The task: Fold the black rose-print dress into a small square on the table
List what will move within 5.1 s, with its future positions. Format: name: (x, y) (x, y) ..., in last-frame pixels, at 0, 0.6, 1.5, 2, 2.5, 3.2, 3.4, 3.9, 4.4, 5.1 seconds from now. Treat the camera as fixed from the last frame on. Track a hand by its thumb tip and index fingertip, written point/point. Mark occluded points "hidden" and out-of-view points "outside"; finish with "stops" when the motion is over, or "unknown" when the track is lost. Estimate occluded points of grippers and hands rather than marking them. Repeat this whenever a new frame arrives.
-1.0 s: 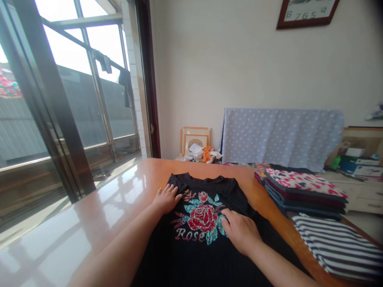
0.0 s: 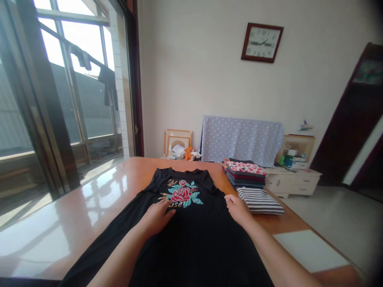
black rose-print dress: (183, 235) (182, 234) (181, 234) (181, 231) (183, 211) (184, 204) (184, 206) (185, 209) (185, 208) (186, 205)
left hand: (175, 210)/(175, 204) (175, 246)/(172, 227) (175, 247)/(171, 229) (167, 204)/(166, 200) (157, 173)/(156, 173) (173, 166)/(174, 167) (178, 172)/(179, 172) (179, 173)/(179, 173) (180, 173)/(179, 173) (182, 171)/(180, 173)
right hand: (229, 200)/(224, 198) (247, 244)/(243, 238) (248, 245)/(242, 240) (232, 215)/(232, 219) (212, 176)/(211, 176) (198, 166)/(196, 166) (198, 166)/(197, 167) (197, 169)/(198, 170) (197, 164)/(197, 167) (201, 171)/(201, 171)

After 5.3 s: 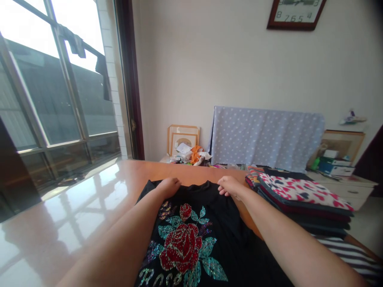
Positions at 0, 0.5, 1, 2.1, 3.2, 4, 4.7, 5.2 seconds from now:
black rose-print dress: (189, 257) (188, 259) (186, 265) hidden hidden outside outside outside
left hand: (180, 184)/(178, 186) (160, 188)/(160, 174) (156, 191)/(157, 190) unknown
right hand: (218, 185)/(218, 186) (217, 193)/(214, 183) (221, 196)/(219, 195) unknown

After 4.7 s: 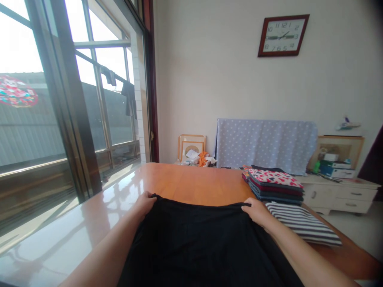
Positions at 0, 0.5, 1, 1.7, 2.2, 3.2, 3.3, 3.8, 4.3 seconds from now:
black rose-print dress: (200, 247) (202, 241) (199, 244) (194, 228) (201, 216) (202, 219) (203, 221) (202, 245) (202, 245)
left hand: (155, 198)/(153, 199) (162, 195)/(163, 194) (171, 210)/(167, 201) (235, 199)/(233, 198) (246, 199)/(246, 197) (241, 194)/(241, 193) (237, 196)/(237, 196) (213, 225)/(211, 217) (170, 243)/(168, 231)
right hand: (243, 207)/(243, 207) (244, 195)/(241, 193) (235, 209)/(237, 201) (242, 237)/(239, 220) (246, 236)/(243, 218) (247, 236)/(244, 219) (246, 237)/(244, 220) (243, 241)/(240, 223) (243, 245)/(242, 225)

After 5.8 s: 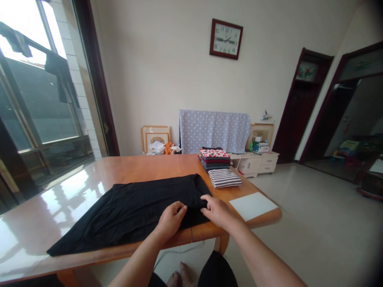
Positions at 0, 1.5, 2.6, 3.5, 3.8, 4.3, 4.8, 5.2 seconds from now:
black rose-print dress: (153, 209) (153, 209) (154, 213) (157, 213) (156, 212) (157, 212) (159, 209) (160, 204)
left hand: (187, 207)/(184, 215) (191, 219)/(193, 220) (115, 220)/(120, 215) (88, 231)/(83, 239) (76, 241)/(77, 243) (94, 217)/(98, 215) (96, 201)/(99, 202) (101, 193)/(104, 193)
right hand: (206, 209)/(202, 200) (206, 207)/(204, 205) (187, 219)/(186, 222) (122, 248)/(117, 240) (112, 268)/(111, 246) (113, 255)/(115, 239) (100, 215)/(99, 212) (92, 225)/(100, 210)

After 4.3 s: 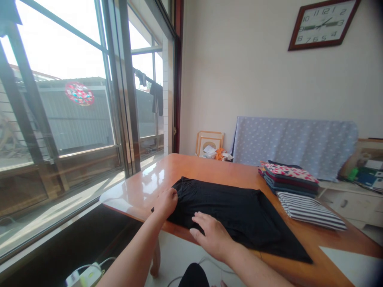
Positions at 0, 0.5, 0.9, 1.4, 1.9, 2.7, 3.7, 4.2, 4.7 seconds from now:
black rose-print dress: (221, 212) (221, 210) (220, 204) (222, 204) (221, 205) (221, 207) (219, 205) stops
left hand: (176, 195)/(178, 195) (175, 183)/(176, 185) (177, 178)/(178, 179) (184, 176)/(185, 177) (184, 172)/(184, 173) (187, 173)/(184, 175) (184, 169)/(182, 175) (182, 178)/(181, 177) (184, 174)/(185, 174)
right hand: (193, 231)/(191, 218) (182, 195)/(179, 193) (174, 200)/(177, 191) (176, 197)/(178, 190) (176, 197)/(179, 189) unknown

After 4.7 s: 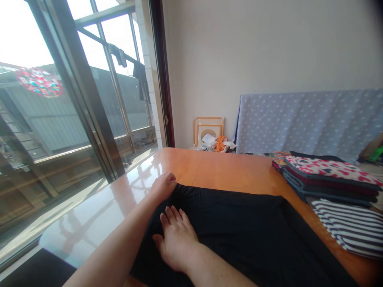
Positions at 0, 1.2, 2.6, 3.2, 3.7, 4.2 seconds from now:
black rose-print dress: (229, 235) (223, 245) stops
right hand: (154, 236)/(162, 214) (137, 247)/(141, 241) (258, 266)/(257, 232) outside/(296, 252) outside/(300, 253) outside/(299, 252)

